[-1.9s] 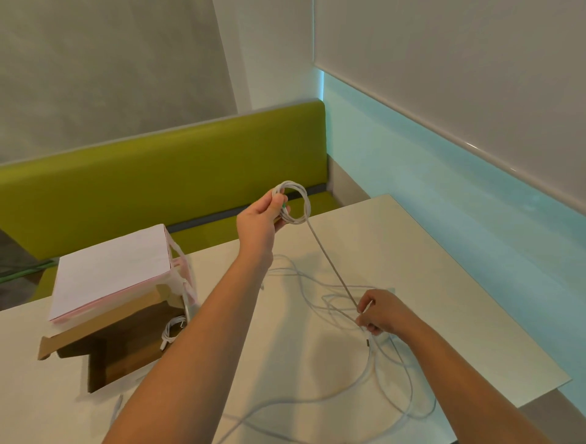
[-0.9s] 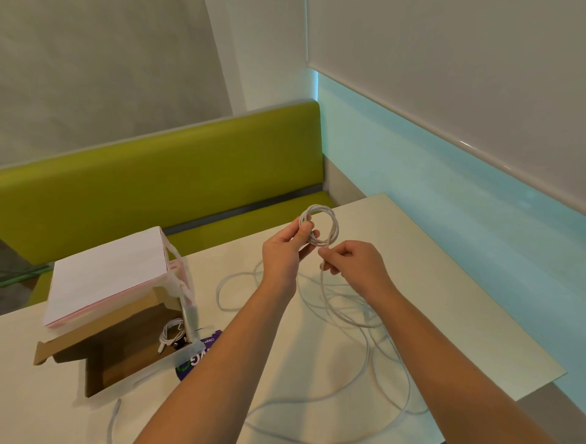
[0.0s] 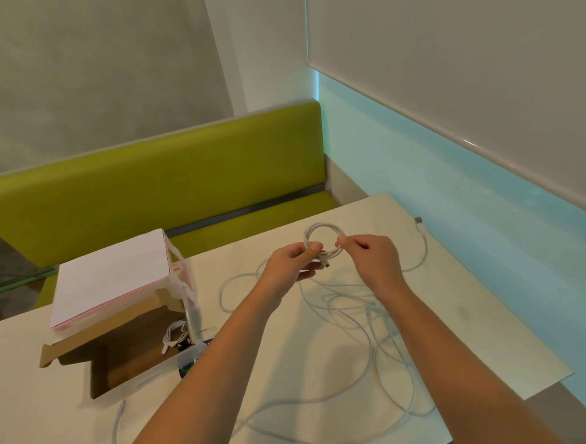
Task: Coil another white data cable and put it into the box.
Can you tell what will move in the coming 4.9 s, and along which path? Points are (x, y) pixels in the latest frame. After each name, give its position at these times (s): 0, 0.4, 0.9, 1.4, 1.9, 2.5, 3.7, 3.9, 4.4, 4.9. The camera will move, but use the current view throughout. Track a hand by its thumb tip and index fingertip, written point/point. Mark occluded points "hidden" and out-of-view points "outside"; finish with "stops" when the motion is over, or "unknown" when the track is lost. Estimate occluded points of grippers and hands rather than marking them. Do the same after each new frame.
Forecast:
white data cable with green tag: (324, 241) (321, 263) (313, 239) (323, 244) (324, 240) (329, 240) (303, 243) (300, 235) (307, 242) (312, 244)
left hand: (318, 241)/(325, 250) (314, 250)/(317, 241) (297, 237)/(301, 230) (308, 243)/(311, 235) (307, 238)/(306, 229) (315, 242)/(313, 235) (303, 220)/(306, 230) (305, 224)/(304, 220) (298, 221)/(306, 229) (295, 226)/(304, 227)
right hand: (342, 233)/(335, 243) (332, 251)/(330, 256) (376, 265)/(370, 258) (355, 241)/(349, 235) (338, 246)/(322, 250) (317, 259)/(312, 258) (327, 270)/(325, 254) (340, 277)/(328, 270) (341, 291)/(328, 290) (329, 256)/(330, 261)

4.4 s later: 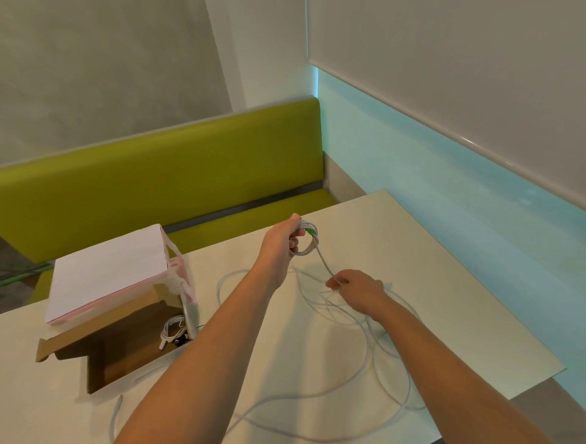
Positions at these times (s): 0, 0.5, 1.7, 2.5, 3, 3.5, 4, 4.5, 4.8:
white data cable with green tag: (306, 238) (311, 239) (318, 244) (324, 244) (318, 236) (328, 243) (318, 247) (316, 252) (308, 251)
left hand: (297, 217)/(305, 225) (294, 222)/(304, 223) (303, 244)/(310, 247) (310, 243)/(313, 242) (302, 231)/(302, 230) (318, 247)/(319, 248) (307, 251)/(311, 252) (310, 262)/(315, 263) (303, 261)/(305, 262)
right hand: (340, 287)/(327, 286) (328, 252)/(329, 257) (346, 248)/(343, 249) (321, 256)/(319, 246) (325, 285)/(320, 268) (340, 270)/(338, 259) (331, 268)/(338, 259) (330, 265)/(327, 247) (317, 256)/(322, 249)

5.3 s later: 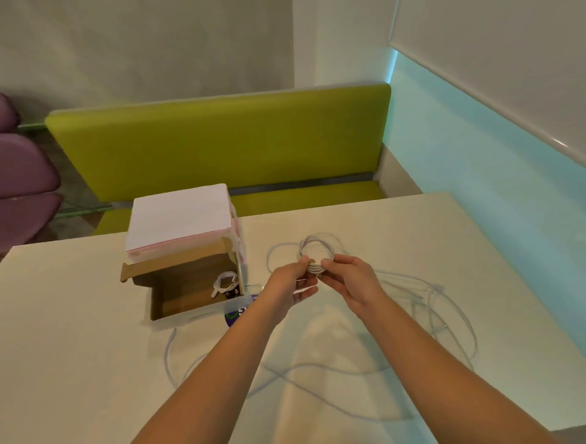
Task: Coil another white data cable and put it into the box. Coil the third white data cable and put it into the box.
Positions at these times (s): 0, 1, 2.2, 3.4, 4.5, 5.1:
white data cable with green tag: (316, 255) (219, 279) (218, 278) (222, 273) stops
plain white data cable: (385, 419) (385, 419) (385, 419) (338, 415) (306, 371) (325, 376)
left hand: (306, 259)/(318, 266) (212, 281)/(209, 280) (218, 278)/(211, 274) (210, 350)/(210, 348) (312, 281)/(312, 287) (352, 265)/(344, 298)
right hand: (322, 264)/(321, 260) (241, 286)/(245, 281) (240, 283)/(244, 278) (269, 356)/(264, 358) (325, 286)/(329, 277) (388, 266)/(378, 271)

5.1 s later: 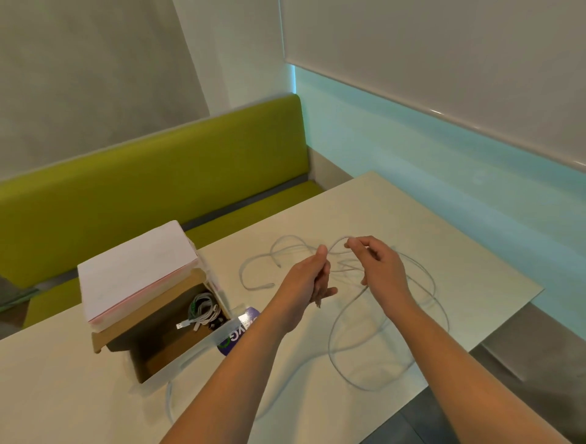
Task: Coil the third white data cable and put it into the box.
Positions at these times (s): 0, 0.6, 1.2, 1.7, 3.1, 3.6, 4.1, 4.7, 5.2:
plain white data cable: (333, 352) (341, 261) (376, 244) (348, 228) (364, 211) (354, 220) (375, 231) (362, 210) (373, 236)
left hand: (324, 246)/(328, 275) (338, 204)/(353, 194) (358, 244)/(371, 264) (334, 209)/(353, 205) (350, 199)/(353, 214) (339, 192)/(357, 189) (375, 218)/(376, 235) (351, 197)/(356, 214) (363, 211)/(377, 224)
right hand: (352, 237)/(346, 245) (348, 272)/(349, 278) (396, 233)/(387, 228) (363, 259)/(351, 240) (400, 219)/(382, 207) (370, 240)/(367, 245) (387, 225)/(391, 248) (401, 195)/(402, 197) (392, 232)/(391, 240)

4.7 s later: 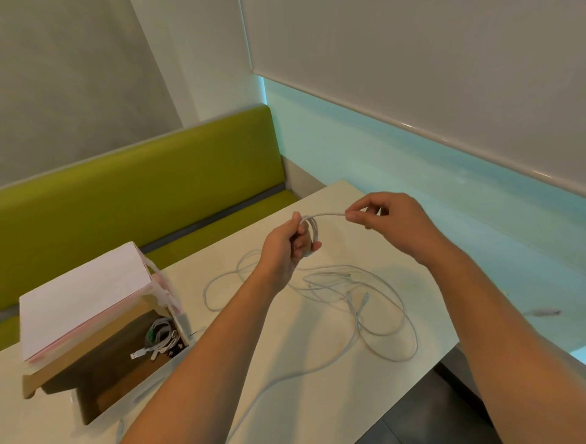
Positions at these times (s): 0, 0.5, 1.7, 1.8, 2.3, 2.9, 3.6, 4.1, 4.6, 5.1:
plain white data cable: (312, 227) (327, 252) (323, 255) (327, 257) (336, 259) (331, 251) (337, 247) (339, 248) (335, 246) (313, 212)
left hand: (300, 214)/(304, 233) (313, 228)/(325, 241) (310, 240)/(322, 251) (310, 240)/(321, 251) (325, 249)/(331, 239) (323, 239)/(322, 230) (313, 238)/(335, 240) (318, 238)/(332, 247) (320, 242)/(323, 242) (298, 219)/(305, 220)
right hand: (346, 212)/(348, 213) (345, 248)/(344, 256) (336, 245)/(335, 266) (339, 246)/(337, 265) (349, 246)/(347, 262) (341, 244)/(336, 265) (353, 235)/(347, 256) (356, 236)/(350, 255) (349, 237)/(339, 247) (370, 280)/(364, 282)

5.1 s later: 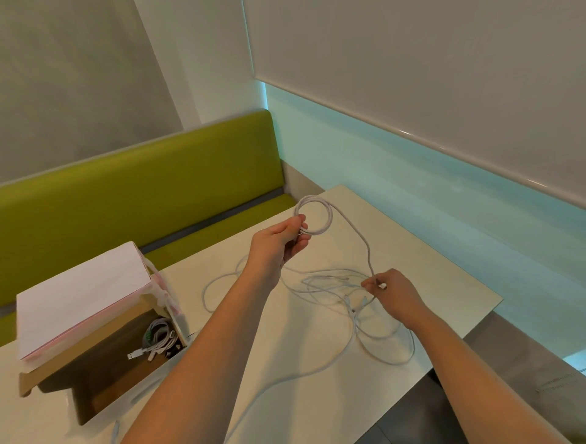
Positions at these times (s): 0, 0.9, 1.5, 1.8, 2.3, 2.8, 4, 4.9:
plain white data cable: (314, 215) (337, 240) (316, 222) (311, 218) (306, 216) (320, 214) (346, 249) (304, 241)
left hand: (299, 221)/(307, 222) (322, 240)/(325, 240) (303, 225)/(304, 227) (297, 217)/(298, 216) (289, 213)/(292, 211) (305, 218)/(307, 217) (337, 255)/(340, 263) (289, 238)/(293, 242)
right hand: (368, 283)/(362, 285) (353, 243)/(332, 252) (331, 307)/(329, 300) (346, 326)/(347, 318) (363, 355)/(366, 349) (330, 270)/(325, 262) (350, 233)/(354, 252) (350, 278)/(349, 282)

